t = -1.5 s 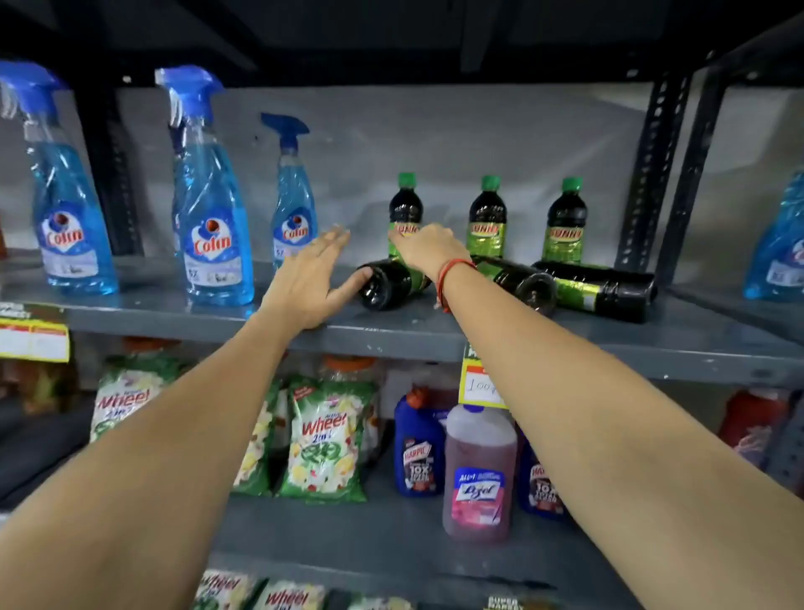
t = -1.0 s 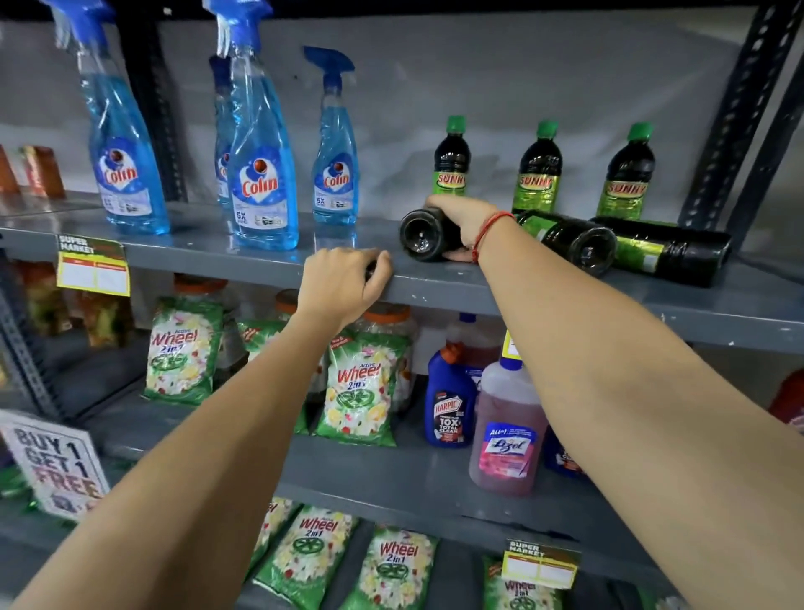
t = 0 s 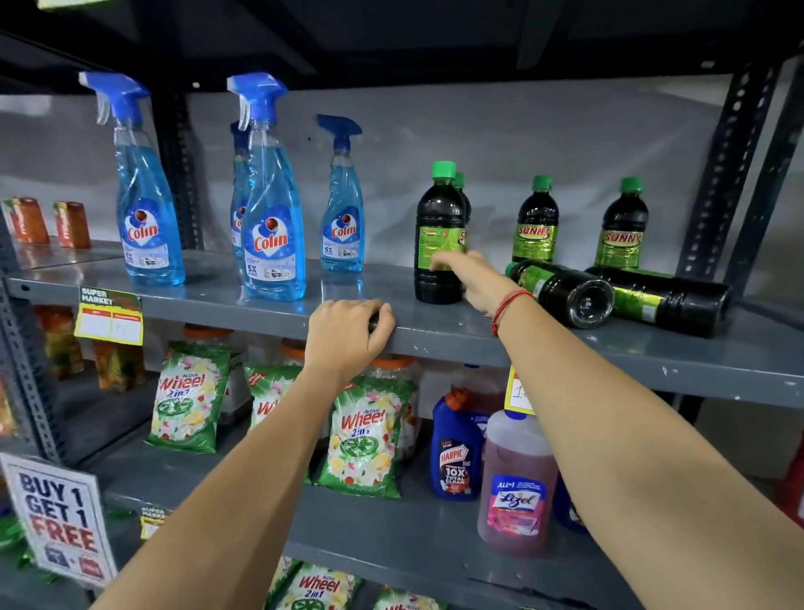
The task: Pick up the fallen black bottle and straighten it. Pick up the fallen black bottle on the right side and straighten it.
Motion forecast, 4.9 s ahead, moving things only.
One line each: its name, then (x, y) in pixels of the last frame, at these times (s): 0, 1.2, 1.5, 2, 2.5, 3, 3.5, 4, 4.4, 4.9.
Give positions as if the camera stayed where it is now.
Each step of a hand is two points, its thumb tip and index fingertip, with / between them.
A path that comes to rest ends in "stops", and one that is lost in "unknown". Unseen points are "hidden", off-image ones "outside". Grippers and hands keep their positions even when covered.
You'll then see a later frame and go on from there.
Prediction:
black Sunny bottle with green cap: (560, 292) (560, 292) (560, 292) (560, 292) (560, 292) (563, 294) (554, 242) (552, 243) stops
left hand: (384, 302)/(377, 320) (384, 302)/(378, 320) (375, 299)/(369, 329) (377, 303)/(367, 333) (454, 299)/(444, 262) (523, 311)/(496, 336) (520, 315)/(497, 345) (520, 315)/(501, 339) stops
right hand: (421, 266)/(431, 258) (407, 265)/(433, 255) (401, 274)/(431, 258) (395, 282)/(423, 263) (512, 253)/(540, 249) (517, 281)/(545, 285) (522, 247)/(561, 235) (518, 282)/(556, 254) (520, 280)/(562, 251) (511, 286)/(534, 265)

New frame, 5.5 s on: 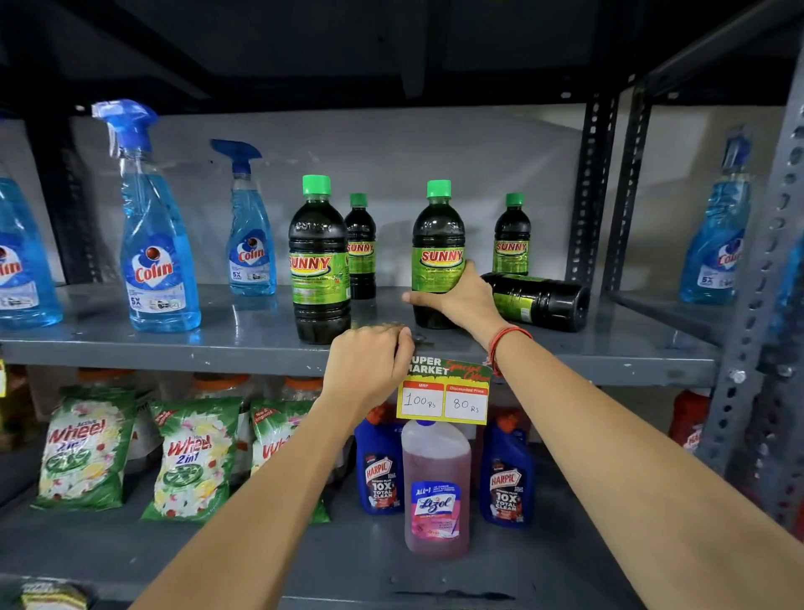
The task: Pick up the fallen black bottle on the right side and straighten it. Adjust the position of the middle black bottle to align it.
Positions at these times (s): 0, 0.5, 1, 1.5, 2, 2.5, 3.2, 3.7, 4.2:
black Sunny bottle with green cap: (533, 301) (533, 301) (533, 301) (527, 297) (547, 249) (552, 257) stops
left hand: (403, 326)/(397, 345) (404, 328)/(396, 349) (404, 325)/(397, 345) (551, 337)/(534, 338) (553, 332)/(532, 357) (553, 332)/(531, 352) (552, 333)/(530, 355) (551, 335)/(531, 359) (554, 339)/(534, 365)
right hand: (403, 293)/(447, 269) (405, 298)/(436, 275) (419, 299)/(457, 273) (507, 312)/(526, 293) (521, 264)/(547, 253) (536, 279)/(539, 267) (533, 283)/(543, 268) (529, 292)/(546, 273) (518, 293)/(533, 278)

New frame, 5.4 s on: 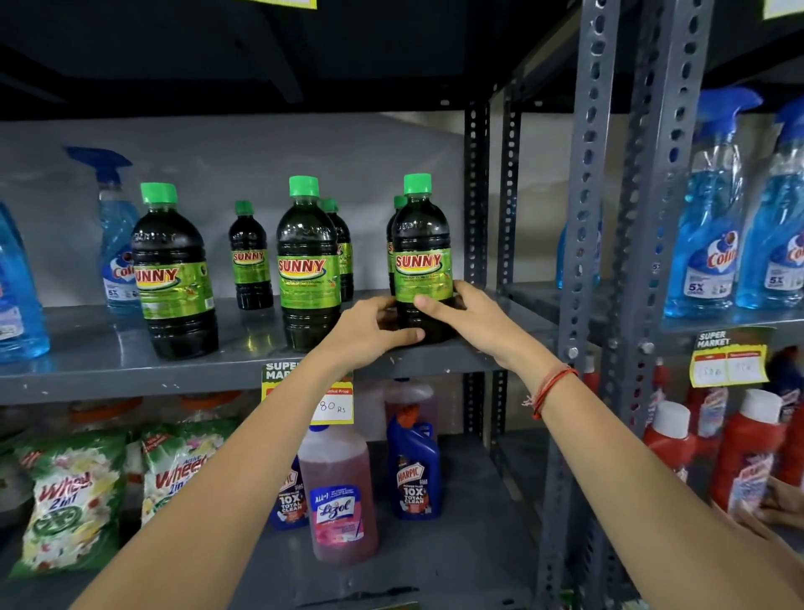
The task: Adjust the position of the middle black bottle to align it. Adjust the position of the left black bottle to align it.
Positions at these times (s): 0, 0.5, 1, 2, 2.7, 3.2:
left hand: (426, 333)/(415, 301) (426, 333)/(416, 299) (276, 287)/(273, 270) (313, 347)/(307, 309) (185, 340)/(177, 310) (186, 352)/(171, 296)
right hand: (414, 296)/(426, 286) (418, 298)/(429, 286) (367, 273)/(383, 253) (295, 307)/(318, 287) (256, 300)/(273, 278) (153, 316)/(198, 282)

